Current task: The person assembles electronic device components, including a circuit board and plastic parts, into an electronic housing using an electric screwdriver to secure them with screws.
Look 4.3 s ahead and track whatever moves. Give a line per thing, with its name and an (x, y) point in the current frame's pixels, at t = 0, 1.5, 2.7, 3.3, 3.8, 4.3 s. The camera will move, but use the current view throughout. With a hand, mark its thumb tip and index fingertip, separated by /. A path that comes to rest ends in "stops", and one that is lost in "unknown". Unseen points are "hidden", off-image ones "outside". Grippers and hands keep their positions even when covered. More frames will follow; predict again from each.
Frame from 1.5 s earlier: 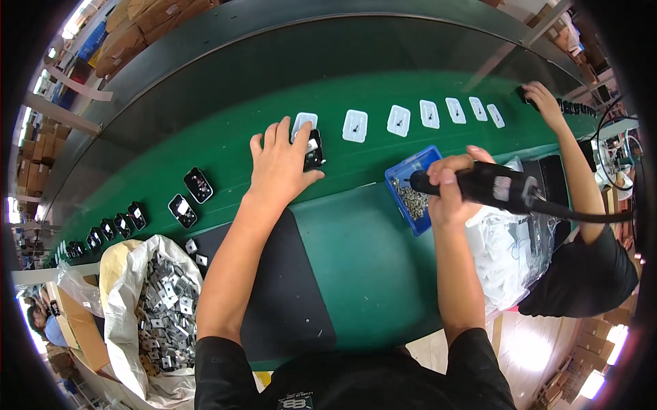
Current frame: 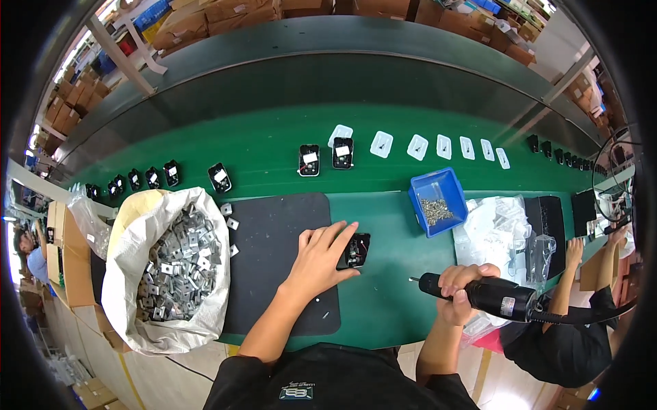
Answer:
black electric screwdriver: (485, 294) (470, 283) (469, 291) (476, 295) (478, 294) (478, 285)
square metal plate: (233, 250) (233, 250) (233, 250) (281, 278) (352, 258) (356, 255)
left hand: (354, 273)/(353, 228) (366, 279)/(369, 253) (280, 277)/(267, 251) (277, 282)/(277, 274) (350, 266)/(345, 259) (361, 255)/(361, 242)
right hand: (457, 293)/(483, 266) (453, 288)/(474, 254) (455, 306)/(476, 270) (462, 308)/(483, 273) (460, 312)/(480, 278) (462, 299)/(484, 270)

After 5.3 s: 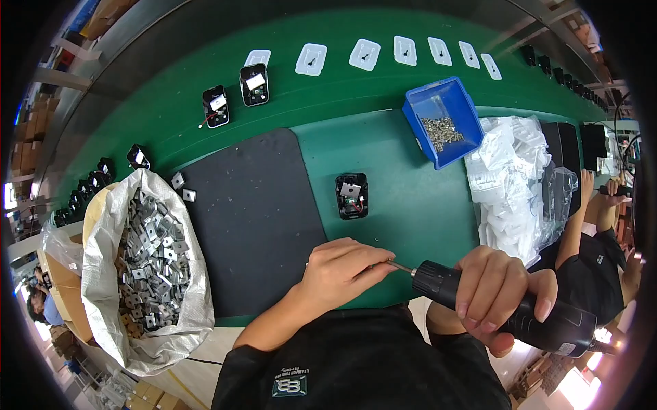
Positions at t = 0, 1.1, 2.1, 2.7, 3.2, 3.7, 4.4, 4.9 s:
black electric screwdriver: (508, 303) (503, 275) (454, 208) (497, 233) (491, 196) (496, 203) (490, 201) (497, 204)
black plastic housing: (352, 196) (352, 196) (354, 199) (340, 175) (309, 94) (290, 103) stops
square metal plate: (350, 191) (350, 191) (358, 193) (339, 169) (309, 90) (288, 99) stops
handful of metal plates: hidden hidden hidden hidden hidden (164, 243) (153, 255) (193, 231)
left hand: (388, 264)/(388, 253) (379, 271)/(385, 246) (354, 227)/(361, 179) (347, 201)/(344, 148) (323, 124)/(299, 74) (202, 196)/(186, 176) (175, 235)/(139, 237) (232, 239)/(201, 219)
right hand: (495, 352)/(542, 313) (495, 329)/(542, 277) (422, 221)/(460, 194) (479, 251)/(521, 201) (469, 194)/(492, 156) (473, 199)/(496, 160) (468, 197)/(491, 158) (472, 200)/(498, 160)

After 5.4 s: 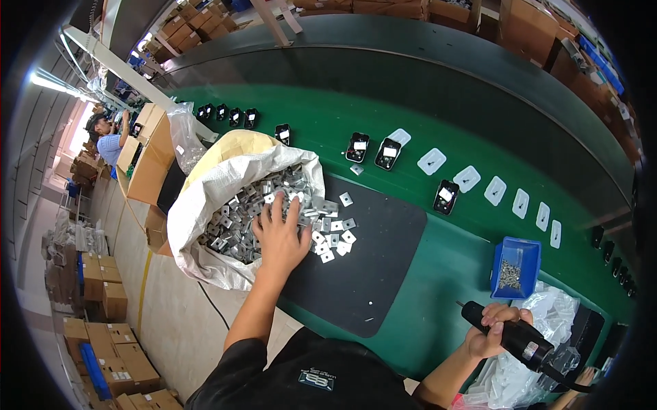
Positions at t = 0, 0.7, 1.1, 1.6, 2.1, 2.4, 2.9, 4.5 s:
black electric screwdriver: (510, 332) (507, 340) (506, 336) (498, 307) (486, 273) (474, 268) (486, 274) (504, 281)
left hand: (307, 228)/(292, 201) (356, 183)/(347, 170) (355, 166)/(346, 162) (392, 246)/(393, 225) (530, 2)/(530, 2) unknown
right hand: (497, 323)/(528, 308) (493, 332)/(524, 313) (485, 325)/(514, 312) (476, 293)/(500, 286) (462, 268)/(478, 260) (453, 268)/(472, 256) (462, 269)/(479, 260) (474, 271)/(492, 265)

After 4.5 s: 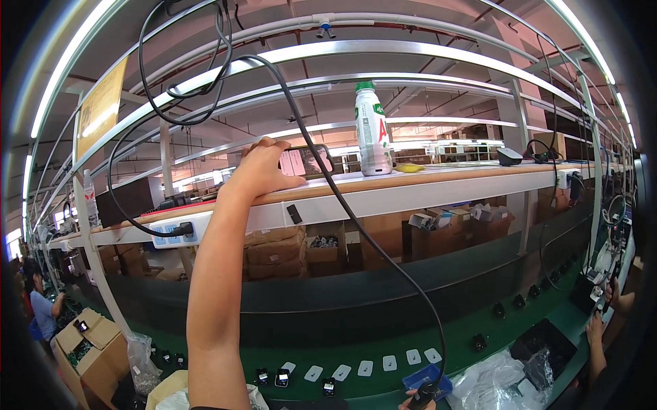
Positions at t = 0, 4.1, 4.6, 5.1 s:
black electric screwdriver: (423, 396) (410, 408) (409, 409) (411, 401)
right hand: (397, 406)/(406, 396) outside/(396, 400) stops

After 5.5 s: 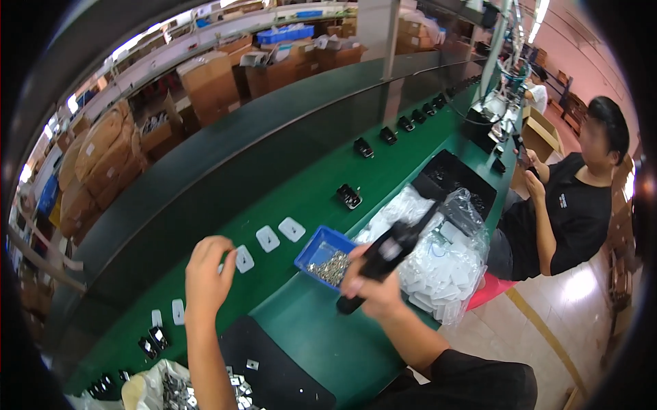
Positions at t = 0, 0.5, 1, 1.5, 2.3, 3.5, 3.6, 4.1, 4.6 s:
black electric screwdriver: (380, 262) (392, 232) (385, 234) (379, 228) (396, 227) (420, 284) (428, 289) (458, 314) (459, 328)
black plastic housing: (349, 196) (349, 196) (353, 197) (313, 333) (316, 341) (312, 342) (314, 337) (309, 337) (304, 331)
square metal plate: (253, 365) (253, 365) (253, 365) (253, 365) (262, 361) hidden hidden (307, 333) (303, 328)
left hand: (234, 254)/(231, 249) (329, 209)/(317, 192) (350, 206)/(341, 186) (321, 348)/(297, 316) (266, 370)/(256, 357) (311, 346)/(305, 343) (312, 342)/(305, 336) (305, 334)/(298, 326) (306, 330)/(299, 317)
right hand: (353, 283)/(355, 251) (361, 242)/(373, 213) (353, 243)/(367, 218) (355, 235)/(363, 211) (379, 229)/(385, 199) (419, 294)/(430, 254) (424, 299)/(436, 257) (423, 337)/(431, 297) (425, 354)/(431, 316)

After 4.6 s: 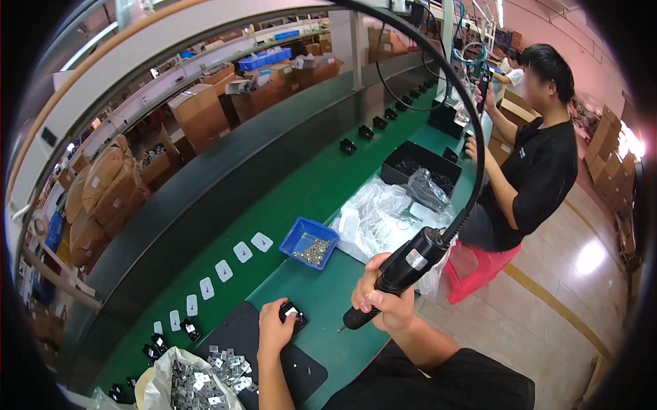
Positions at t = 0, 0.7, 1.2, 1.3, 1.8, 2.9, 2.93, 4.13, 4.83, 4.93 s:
black electric screwdriver: (400, 272) (386, 317) (355, 290) (351, 285) (335, 275) (328, 279) (329, 278) (311, 275) (307, 289) (318, 277)
black plastic housing: (293, 316) (295, 312) (295, 312) (295, 312) (295, 312) (295, 312) (295, 312) (293, 314) (301, 305) (303, 304)
left hand: (294, 314)/(286, 303) (347, 365)/(347, 356) (340, 356)/(338, 342) (339, 351)/(338, 338) (332, 342)/(327, 334) (321, 338)/(313, 329) (320, 338)/(312, 328) (315, 329)/(289, 303) (310, 326)/(289, 302) (322, 319)/(303, 293)
right hand: (371, 296)/(371, 264) (362, 346)/(355, 315) (337, 315)/(329, 290) (335, 307)/(328, 284) (317, 304)/(310, 280) (303, 303)/(300, 278) (304, 302)/(301, 277) (294, 288)/(302, 264) (286, 304)/(285, 288) (299, 298)/(294, 271)

